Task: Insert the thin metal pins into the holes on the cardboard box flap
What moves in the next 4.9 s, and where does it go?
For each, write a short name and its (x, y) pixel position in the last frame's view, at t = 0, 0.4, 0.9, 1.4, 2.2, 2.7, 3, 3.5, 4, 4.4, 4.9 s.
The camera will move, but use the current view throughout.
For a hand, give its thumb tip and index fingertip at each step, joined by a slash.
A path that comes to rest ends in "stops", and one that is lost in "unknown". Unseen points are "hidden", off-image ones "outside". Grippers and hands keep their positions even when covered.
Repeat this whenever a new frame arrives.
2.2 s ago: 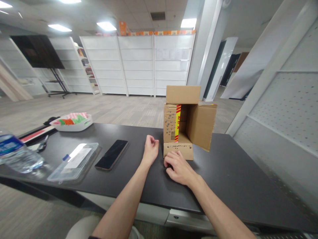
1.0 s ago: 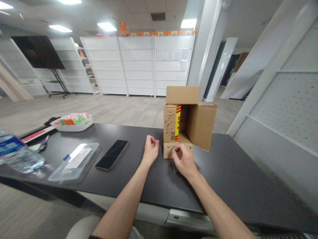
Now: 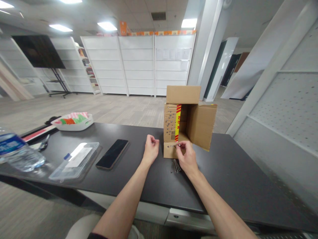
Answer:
thin metal pin: hidden hidden hidden hidden hidden hidden hidden hidden hidden (165, 165) (176, 147)
right hand: (178, 146)/(178, 145) (177, 147)/(176, 145) (177, 147)/(175, 147) (175, 147)/(174, 147) (175, 147)/(174, 147) (176, 148)/(174, 148) (175, 153)/(172, 152) (173, 165)/(169, 166) (171, 164)/(168, 168) (171, 162)/(168, 165) (177, 149)/(176, 149)

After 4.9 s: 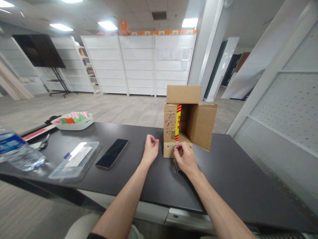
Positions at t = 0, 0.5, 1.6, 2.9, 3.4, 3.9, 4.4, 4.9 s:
right hand: (177, 149)/(176, 149) (180, 146)/(178, 144) (177, 146)/(175, 143) (177, 147)/(175, 146) (177, 147)/(176, 148) (177, 152)/(175, 150) (176, 162)/(171, 159) (175, 163)/(169, 162)

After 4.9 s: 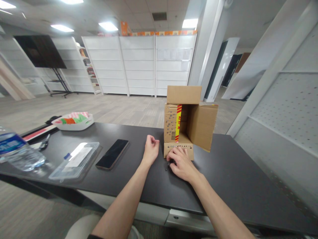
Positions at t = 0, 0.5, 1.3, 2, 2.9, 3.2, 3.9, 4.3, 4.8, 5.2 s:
thin metal pin: (167, 167) (166, 164) (179, 147) (179, 144) (177, 143) (176, 144) stops
right hand: (175, 163)/(169, 162) (171, 164)/(167, 167) (179, 148)/(180, 147) (182, 145)/(180, 142) (179, 146)/(176, 144) (178, 148)/(176, 147) stops

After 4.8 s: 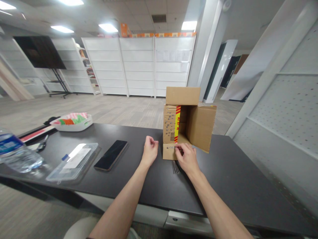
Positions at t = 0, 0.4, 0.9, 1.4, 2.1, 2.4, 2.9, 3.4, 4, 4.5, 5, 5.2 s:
thin metal pin: hidden hidden hidden hidden (165, 167) (163, 164) (164, 164) (165, 166) (178, 148) (180, 145) stops
right hand: (177, 149)/(176, 148) (179, 148)/(177, 148) (178, 153)/(175, 151) (176, 163)/(170, 162) (172, 164)/(168, 166) (172, 163)/(168, 165) (171, 164)/(166, 165) (169, 164)/(167, 166) (177, 150)/(178, 149) (182, 146)/(183, 144) stops

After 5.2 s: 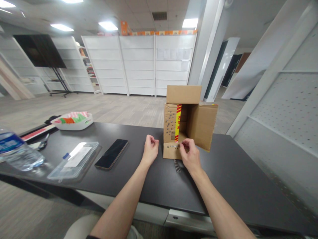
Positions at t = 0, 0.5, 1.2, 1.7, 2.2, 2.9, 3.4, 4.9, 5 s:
right hand: (182, 145)/(182, 143) (180, 147)/(177, 147) (179, 147)/(179, 148) (180, 148)/(179, 148) (179, 152)/(176, 146) (178, 161)/(170, 146) (178, 163)/(168, 149) (169, 167)/(167, 169) (168, 167)/(166, 168)

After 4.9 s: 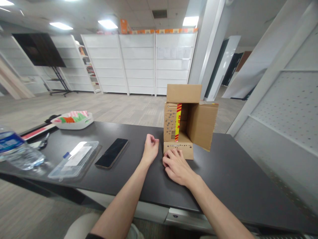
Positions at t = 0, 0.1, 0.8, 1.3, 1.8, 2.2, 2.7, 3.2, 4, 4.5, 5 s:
thin metal pin: hidden hidden (176, 147) (180, 143) (183, 143) (182, 143) (180, 143) (179, 143) (179, 144) stops
right hand: (169, 166)/(167, 168) (168, 166)/(166, 168) (176, 149)/(177, 151) (181, 145)/(182, 145) (184, 143)/(185, 142) (184, 143)/(184, 142) (183, 144)/(180, 143) (182, 145)/(179, 144) (182, 146)/(178, 145) stops

